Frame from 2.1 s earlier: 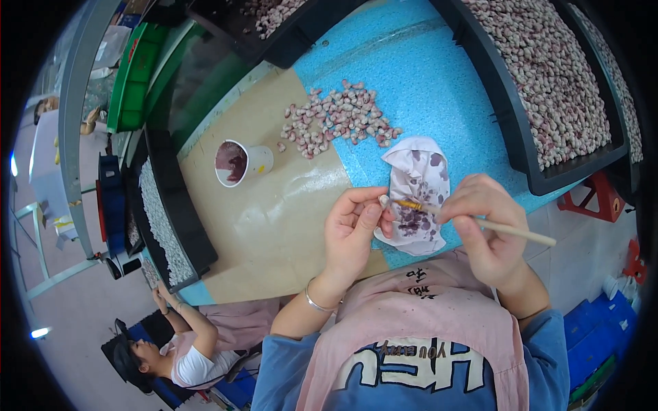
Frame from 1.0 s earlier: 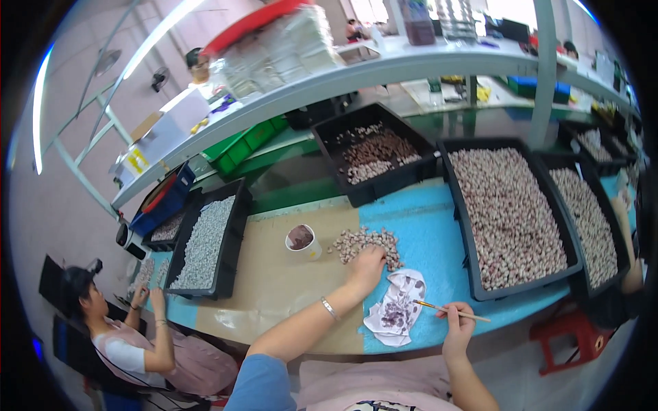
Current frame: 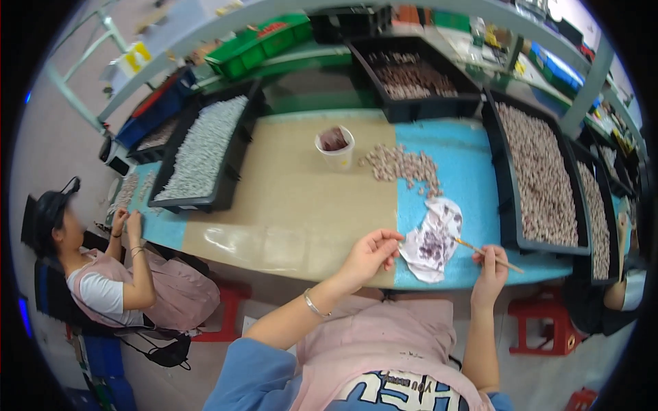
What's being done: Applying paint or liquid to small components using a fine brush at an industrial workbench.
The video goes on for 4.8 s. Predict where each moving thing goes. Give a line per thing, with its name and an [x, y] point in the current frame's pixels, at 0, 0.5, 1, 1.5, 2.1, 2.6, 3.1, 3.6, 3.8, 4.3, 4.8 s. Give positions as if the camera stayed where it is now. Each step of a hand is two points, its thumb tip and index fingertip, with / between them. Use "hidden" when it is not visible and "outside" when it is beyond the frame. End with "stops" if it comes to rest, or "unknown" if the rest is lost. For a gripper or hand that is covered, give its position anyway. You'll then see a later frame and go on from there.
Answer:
wooden-handled paintbrush: [487, 255] [446, 258] [445, 256] [442, 262] [442, 262] [472, 246] [471, 253] stops
partly filled black tray: [413, 78] [413, 78] [413, 78] [413, 78] [413, 78] [413, 78] [415, 76] [387, 78] [369, 85] [366, 93] [381, 95]
left hand: [395, 241]/[400, 238] [389, 251]/[394, 240] [390, 254]/[393, 242] [390, 254]/[393, 242] [389, 254]/[393, 243] [406, 191]/[409, 187] [409, 109]/[395, 102] [431, 116]/[418, 121] [430, 119]/[425, 119] [462, 118]/[455, 116] [409, 191]/[415, 188]
right hand: [490, 248]/[484, 249] [445, 253]/[438, 252] [439, 253]/[435, 255] [439, 256]/[436, 257] [436, 256]/[434, 257] [478, 243]/[471, 243] [474, 249]/[469, 249] [469, 245]/[463, 249] stops

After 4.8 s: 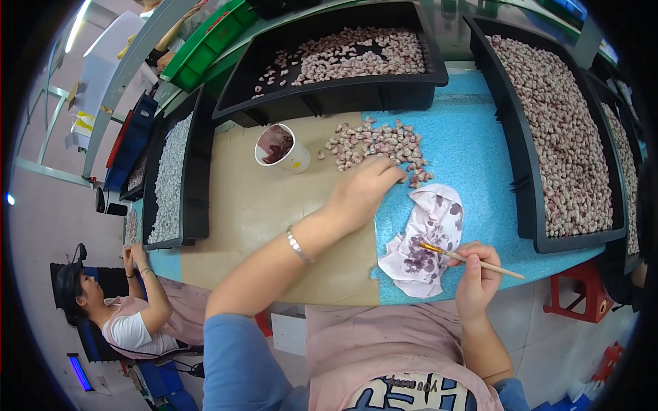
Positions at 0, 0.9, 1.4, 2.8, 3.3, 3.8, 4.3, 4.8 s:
partly filled black tray: [334, 62] [334, 62] [334, 62] [334, 62] [334, 62] [326, 64] [323, 82] [331, 95]
paper cup of paint: [282, 148] [282, 148] [280, 149] [263, 183] stops
pile of small garlic-shaped pieces: [378, 145] [378, 145] [378, 145] [377, 155] [381, 185] [372, 184] stops
left hand: [389, 180]/[396, 175] [401, 189]/[403, 177] [287, 165]/[237, 151] [412, 160]/[412, 145] [373, 140]/[374, 127] [345, 91]/[334, 74] [357, 118]/[351, 108] [342, 218]/[342, 211]
right hand: [472, 256]/[464, 255] [471, 254]/[463, 254] [471, 254]/[463, 254] [494, 256]/[485, 254] [487, 256]/[478, 255] stops

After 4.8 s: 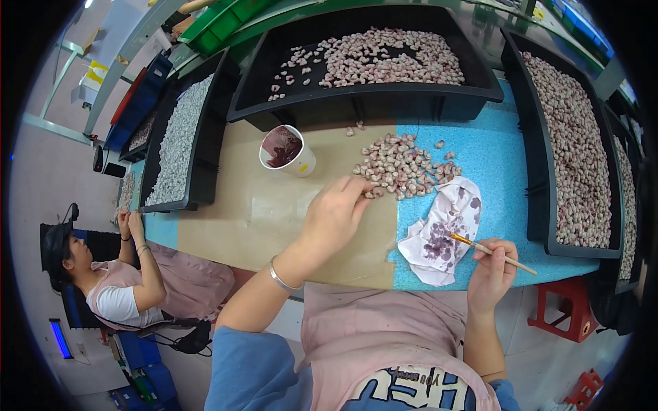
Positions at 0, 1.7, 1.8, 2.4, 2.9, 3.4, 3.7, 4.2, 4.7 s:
wooden-handled paintbrush: [491, 253] [465, 281] [465, 281] [468, 283] [487, 271] [499, 267] [497, 269] [492, 270] [482, 284]
small garlic-shaped piece: hidden hidden hidden hidden hidden hidden hidden [388, 211] [412, 254]
left hand: [365, 198]/[367, 190] [395, 259]/[403, 242] [395, 259]/[403, 242] [395, 258]/[402, 242] [400, 250]/[405, 237] [386, 176]/[392, 169] [381, 200]/[368, 197] [389, 222]/[384, 211] [408, 264]/[415, 244]
right hand: [501, 249]/[492, 247] [470, 280]/[461, 276] [467, 280]/[458, 276] [466, 280]/[456, 277] [491, 268]/[480, 267] [509, 262]/[497, 263] [504, 263]/[493, 263] [497, 265]/[486, 266] [482, 282]/[473, 275]

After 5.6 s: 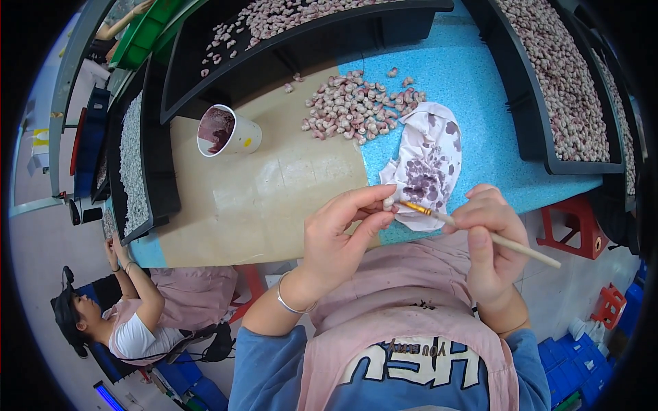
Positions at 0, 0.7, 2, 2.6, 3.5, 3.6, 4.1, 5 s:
wooden-handled paintbrush: [478, 230] [491, 217] [490, 227] [490, 229] [501, 215] [499, 219] [498, 215] [503, 223]
left hand: [387, 217]/[389, 189] [301, 66]/[298, 43] [389, 193]/[404, 186] [387, 192]/[382, 159] [327, 80]/[337, 67] [264, 33]/[266, 18] [348, 139]/[352, 132] [392, 204]/[392, 173]
right hand: [473, 230]/[462, 224] [496, 213]/[483, 209] [489, 228]/[478, 220] [487, 227]/[474, 224] [504, 211]/[489, 210] [504, 215]/[489, 211] [498, 208]/[484, 207] [504, 222]/[489, 219]

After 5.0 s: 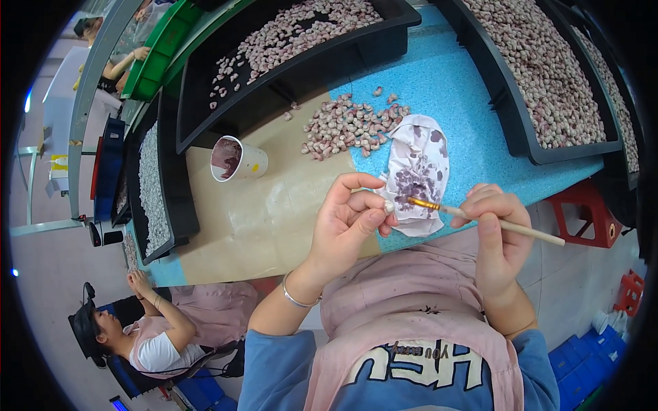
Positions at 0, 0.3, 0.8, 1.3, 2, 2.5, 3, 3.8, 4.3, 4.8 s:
wooden-handled paintbrush: [482, 219] [481, 223] [470, 235] [475, 194] [472, 201] [470, 206] [473, 227] [485, 216] stops
left hand: [380, 213]/[378, 185] [378, 208]/[375, 182] [378, 200]/[374, 179] [287, 96]/[282, 77] [337, 155]/[334, 146] [375, 206]/[380, 190] [377, 216]/[381, 201] [372, 208]/[372, 194] [335, 149]/[337, 140] [347, 159]/[345, 150]
right hand: [482, 218]/[468, 217] [475, 223]/[465, 223] [460, 230]/[455, 228] [480, 186]/[468, 189] unknown

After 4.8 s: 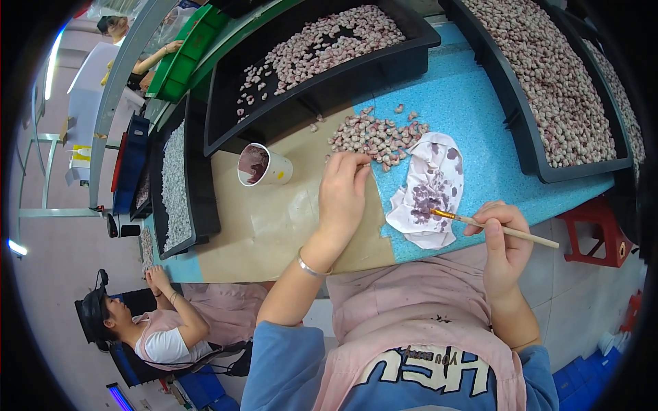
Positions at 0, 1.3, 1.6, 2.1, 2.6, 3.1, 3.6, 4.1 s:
wooden-handled paintbrush: [492, 227] [481, 247] [480, 251] [486, 248] [499, 233] [495, 228] stops
small garlic-shaped piece: hidden hidden hidden hidden hidden [344, 165] [405, 221] [404, 218]
left hand: [368, 171]/[367, 162] [393, 213]/[390, 185] [393, 209]/[394, 186] [394, 210]/[399, 189] [282, 98]/[281, 85] [354, 168]/[346, 163] [405, 229]/[404, 214] [402, 229]/[406, 210]
right hand: [491, 221]/[480, 221] [470, 245]/[465, 243] [467, 249]/[463, 245] [482, 240]/[473, 240] [500, 228]/[487, 225] [494, 222]/[481, 223] [503, 224]/[487, 224] [503, 226]/[488, 226]

